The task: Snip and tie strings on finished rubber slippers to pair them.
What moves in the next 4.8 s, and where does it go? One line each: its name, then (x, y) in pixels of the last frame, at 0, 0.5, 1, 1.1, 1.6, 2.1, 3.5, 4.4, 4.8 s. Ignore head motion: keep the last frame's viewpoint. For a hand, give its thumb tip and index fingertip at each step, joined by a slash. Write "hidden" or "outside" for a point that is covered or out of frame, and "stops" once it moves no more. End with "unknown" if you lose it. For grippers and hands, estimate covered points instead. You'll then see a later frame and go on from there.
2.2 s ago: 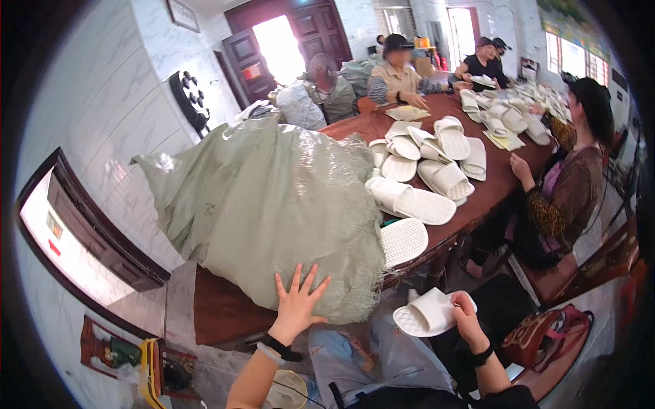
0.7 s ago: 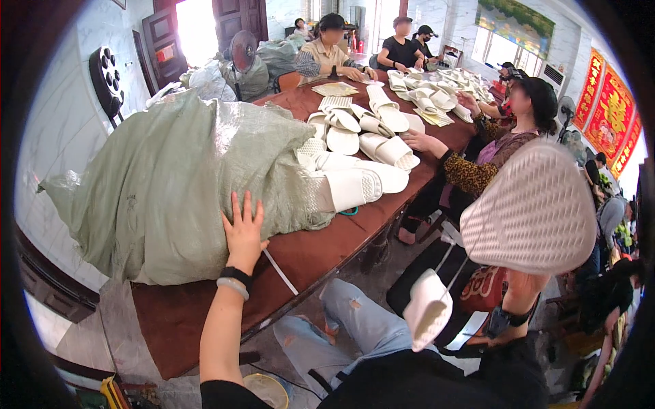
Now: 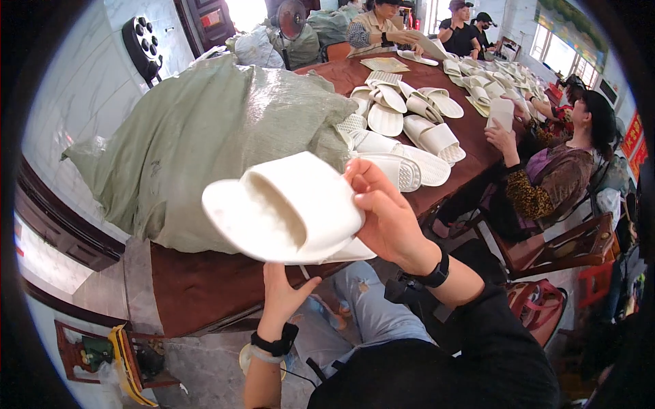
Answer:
white rubber slipper: (287, 210) (334, 280) (321, 239) (321, 232) (330, 235) (332, 264) stops
white rubber slipper: (348, 252) (274, 252) (275, 233) (275, 228) (279, 239) (257, 262) stops
nested pair of white slippers: (387, 172) (387, 172) (387, 172) (387, 172) (387, 172) (395, 171) (382, 224) (346, 294) (328, 281)
thin white plastic string: hidden hidden hidden hidden hidden hidden (332, 196) (300, 304) (305, 298)
thin white plastic string: (324, 324) (260, 327) (278, 294) (274, 286) (285, 297) stops
left hand: (312, 276)/(285, 246) (270, 291)/(244, 275) (286, 254)/(259, 241) (286, 244)/(260, 233) (284, 272)/(268, 254) (249, 309)/(243, 299) (341, 204)/(333, 205) (246, 286)/(254, 289) (265, 291)/(260, 281)
right hand: (358, 201)/(345, 170) (338, 303)/(330, 287) (317, 231)/(311, 219) (316, 216)/(311, 205) (333, 221)/(331, 206) (419, 186)/(426, 155) (409, 251)/(418, 225) (398, 302)/(391, 278) (388, 276)/(371, 267)

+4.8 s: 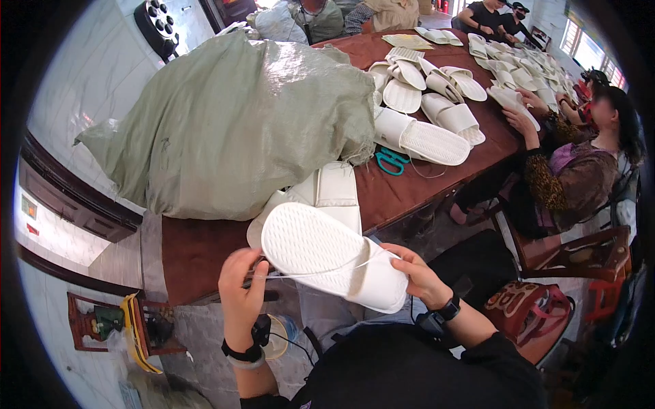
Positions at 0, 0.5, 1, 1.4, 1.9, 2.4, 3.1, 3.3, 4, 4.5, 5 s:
nested pair of white slippers: (334, 258) (309, 221) (313, 193) (310, 204) stops
teal-handled scissors: (389, 158) (389, 158) (387, 159) (404, 166) (284, 232) (289, 227) (299, 211) (302, 209) (307, 205) (304, 207) (296, 212)
thin white plastic string: (302, 273) (265, 209) (276, 178) (258, 185) (251, 202) (230, 241) (168, 378) (185, 361) (202, 352) (247, 343) hidden
left hand: (262, 262)/(259, 251) (236, 220)/(243, 219) (255, 186)/(252, 184) (230, 187)/(239, 181) (231, 207)/(238, 204) (203, 229)/(203, 224) (174, 384)/(171, 383) (186, 366)/(187, 362) (198, 355)/(200, 350) (240, 346)/(243, 344) (242, 326)/(240, 321)
right hand: (393, 259)/(378, 248) (381, 192)/(349, 214) (396, 165)/(396, 154) (410, 171)/(404, 159) (295, 202)/(270, 241) (289, 207)/(278, 228) (299, 189)/(284, 207) (300, 188)/(287, 204) (305, 184)/(291, 201) (303, 186)/(289, 203) (298, 193)/(286, 205)

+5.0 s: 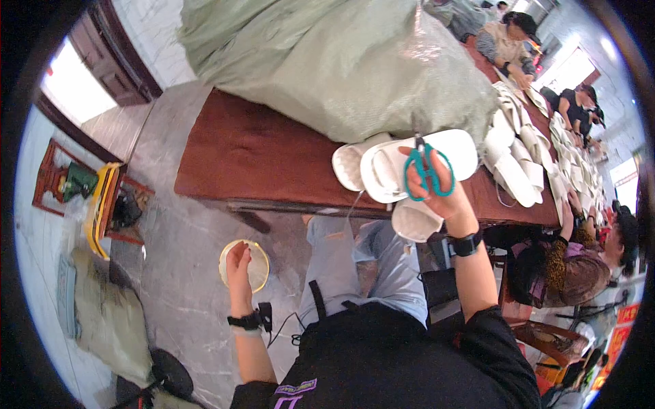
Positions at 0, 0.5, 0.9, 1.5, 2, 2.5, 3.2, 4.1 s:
nested pair of white slippers: (418, 165) (418, 165) (412, 159) (437, 186) (476, 220) (567, 128) (549, 116) (549, 116)
nested pair of white slippers: (510, 169) (510, 169) (510, 169) (510, 169) (510, 169) (510, 169) (513, 181) (498, 178)
teal-handled scissors: (426, 167) (378, 240) (341, 225) (366, 248) (417, 259) (383, 246) (426, 249) (483, 253)
thin white plastic string: (520, 202) (520, 202) (520, 202) (520, 202) (520, 202) (520, 202) (520, 202) (479, 187)
left hand: (245, 251)/(242, 243) (376, 218)/(379, 205) (337, 199)/(340, 189) (367, 202)/(375, 199) (419, 227)/(430, 230) (388, 229)/(386, 211) (422, 206)/(433, 217) (471, 189)/(468, 189)
right hand: (435, 150)/(403, 151) (384, 257)/(391, 223) (457, 179)/(465, 151) (485, 196)/(493, 179) (491, 258)/(504, 245) (578, 154)/(566, 150) (517, 206)/(521, 199) (484, 257)/(475, 253)

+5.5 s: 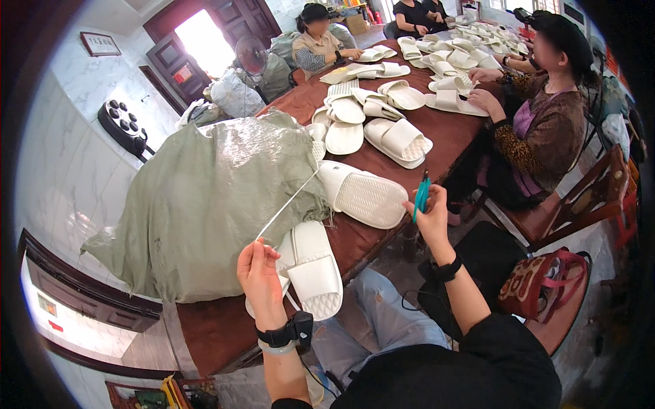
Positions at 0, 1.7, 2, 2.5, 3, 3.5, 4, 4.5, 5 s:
nested pair of white slippers: (362, 194) (364, 196) (360, 196) (352, 209) (352, 209) (352, 209) (352, 209) (356, 218) (399, 159)
teal-handled scissors: (422, 194) (432, 177) (434, 189) (444, 190) (441, 202) (373, 285) (323, 360) (307, 364) (283, 359)
thin white plastic string: (288, 203) outside outside outside (287, 393) hidden hidden hidden hidden
left hand: (256, 246)/(258, 240) outside outside outside (299, 401)/(292, 396) (282, 390)/(283, 385) (307, 359)/(310, 355) (291, 369)/(291, 369) (275, 372)/(269, 360)
right hand: (406, 202)/(427, 189) (424, 184)/(423, 175) (427, 185)/(429, 183) (442, 185)/(438, 183) (440, 198)/(437, 195) (370, 288)/(373, 278) (353, 323)/(342, 313) (377, 217)/(369, 204) (433, 177)/(422, 166)

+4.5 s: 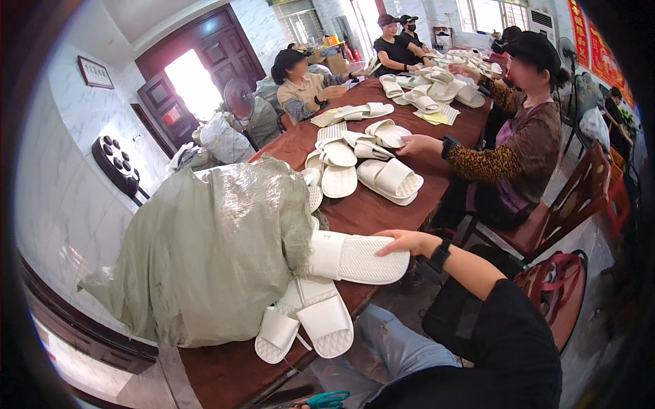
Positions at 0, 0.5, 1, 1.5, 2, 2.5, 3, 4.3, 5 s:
nested pair of white slippers: (358, 258) (394, 198) (390, 129) (390, 129) (390, 129) hidden hidden hidden hidden
teal-handled scissors: (323, 400) (300, 398) (303, 398) (357, 374) (389, 367) (372, 376) (376, 370) (389, 342) (386, 342)
thin white plastic string: (293, 367) (293, 367) (293, 367) (293, 367) (299, 365) (307, 380) (307, 387) outside outside
left hand: (308, 406)/(308, 406) outside/(285, 400) (282, 403)/(276, 394) (346, 373)/(344, 366) (326, 374)/(322, 367) (339, 401)/(343, 396) outside outside outside
right hand: (379, 255)/(368, 243) (428, 211)/(416, 202) (350, 279)/(342, 280) (365, 381)/(345, 368) (389, 373)/(376, 362) (371, 386)/(365, 369) (371, 381)/(366, 369) (383, 347)/(377, 339) (381, 346)/(376, 338)

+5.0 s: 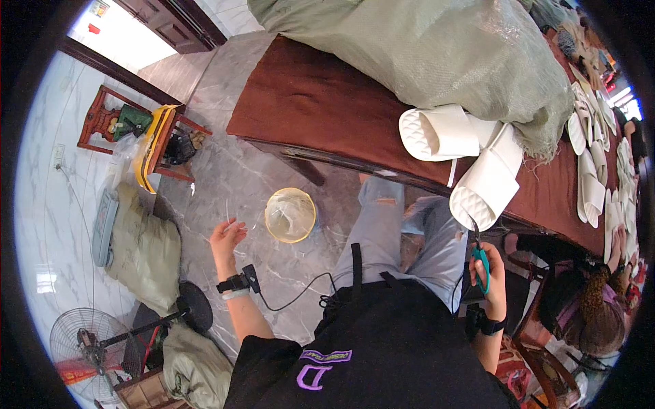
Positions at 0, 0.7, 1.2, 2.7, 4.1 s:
white rubber slipper: (488, 179) (488, 179) (488, 179) (520, 223) (506, 247)
white rubber slipper: (447, 133) (447, 133) (447, 133) (467, 146) (467, 238)
teal-handled scissors: (480, 262) (485, 268) (433, 258) (390, 178) (364, 252)
thin white plastic string: (227, 212) (268, 221) hidden hidden hidden
left hand: (234, 224)/(233, 219) (273, 233)/(268, 227) (394, 249)/(406, 228) (414, 152)/(411, 153) (387, 219)/(395, 212)
right hand: (475, 259)/(476, 246) (480, 267)/(481, 253) (424, 266)/(439, 237) (521, 268)/(531, 255) (528, 270)/(536, 256)

